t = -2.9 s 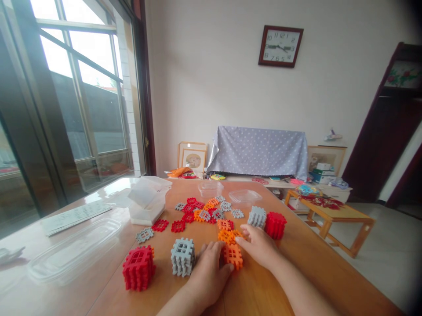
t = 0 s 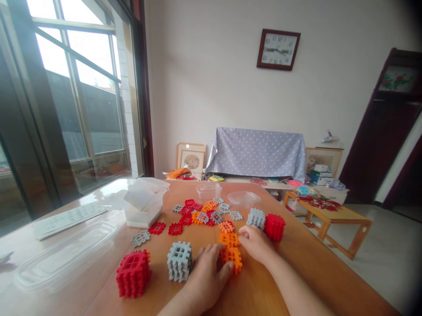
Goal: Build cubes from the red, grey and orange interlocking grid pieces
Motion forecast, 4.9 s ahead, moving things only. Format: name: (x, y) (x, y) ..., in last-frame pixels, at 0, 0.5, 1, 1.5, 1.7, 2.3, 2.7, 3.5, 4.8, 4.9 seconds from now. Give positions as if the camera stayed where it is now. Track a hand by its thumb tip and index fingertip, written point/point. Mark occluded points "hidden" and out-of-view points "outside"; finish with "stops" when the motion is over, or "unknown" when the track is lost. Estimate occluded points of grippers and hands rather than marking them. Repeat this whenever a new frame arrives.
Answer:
orange grid piece: (229, 239) (230, 239) (240, 239) (235, 252) (234, 252) (231, 253) (231, 254) (231, 255) hidden hidden
orange grid piece: hidden hidden (226, 239) (226, 239) (226, 239) (226, 239) (226, 239) (240, 244) (232, 253) (232, 253)
left hand: (230, 265)/(227, 251) (230, 265)/(227, 251) (230, 265)/(228, 251) (232, 270)/(227, 252) (229, 270)/(227, 253) (223, 272)/(224, 249) (223, 273)/(224, 250) (222, 272)/(224, 253) (224, 272)/(223, 253) (219, 273)/(222, 252)
right hand: (241, 238)/(239, 235) (240, 249)/(236, 237) (247, 249)/(245, 238) (248, 261)/(243, 246) (248, 261)/(242, 248) (246, 262)/(236, 247) (244, 256)/(234, 244) (250, 242)/(244, 241) (243, 252)/(239, 241) (247, 247)/(244, 246)

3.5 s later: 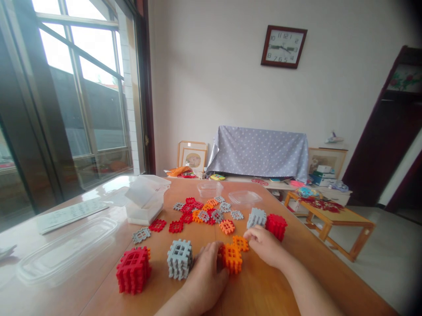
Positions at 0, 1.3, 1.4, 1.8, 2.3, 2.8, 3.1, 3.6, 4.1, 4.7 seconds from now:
orange grid piece: (241, 243) (232, 252) stops
left hand: (222, 271)/(225, 252) (225, 271)/(224, 252) (219, 272)/(223, 251) (215, 270)/(223, 255) (219, 273)/(226, 261) (218, 269)/(224, 264) (218, 271)/(224, 263) (214, 269)/(221, 261) stops
right hand: (251, 242)/(245, 240) (244, 251)/(240, 241) (248, 246)/(245, 246) (252, 263)/(251, 265) (246, 265)/(242, 266) (249, 260)/(250, 261) (250, 257)/(251, 260) (247, 236)/(250, 242) (237, 232)/(229, 227) (230, 231)/(222, 224)

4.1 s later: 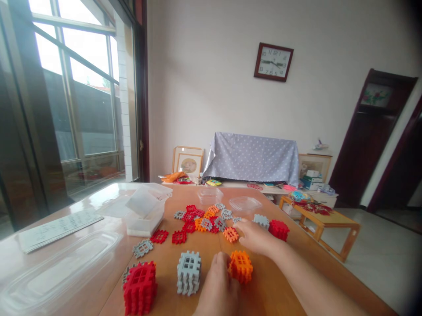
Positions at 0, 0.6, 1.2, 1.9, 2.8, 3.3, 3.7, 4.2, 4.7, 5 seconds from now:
light orange grid piece: (231, 234) (229, 233) (242, 254) (242, 261) stops
light orange grid piece: (212, 211) (212, 211) (212, 211) (212, 211) (211, 212) (211, 213) (211, 214) (211, 215) (224, 211) (237, 222)
right hand: (243, 240)/(235, 236) (236, 239)/(227, 232) (249, 266)/(237, 247) (237, 242)/(231, 235) (213, 212)/(209, 212) (214, 222)/(213, 227) (211, 219)/(214, 220) (209, 218)/(211, 212) (227, 208)/(225, 207) (242, 218)/(244, 217)

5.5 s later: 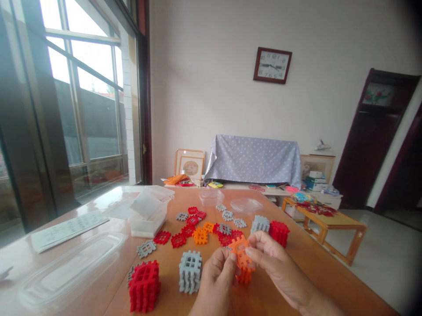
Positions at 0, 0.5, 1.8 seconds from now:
light orange grid piece: (241, 251) (250, 251) (244, 259)
left hand: (237, 254)/(239, 270) (229, 251)/(234, 254) (234, 267)/(232, 252)
right hand: (251, 249)/(250, 245) (257, 264)/(250, 241) (252, 274)/(244, 252)

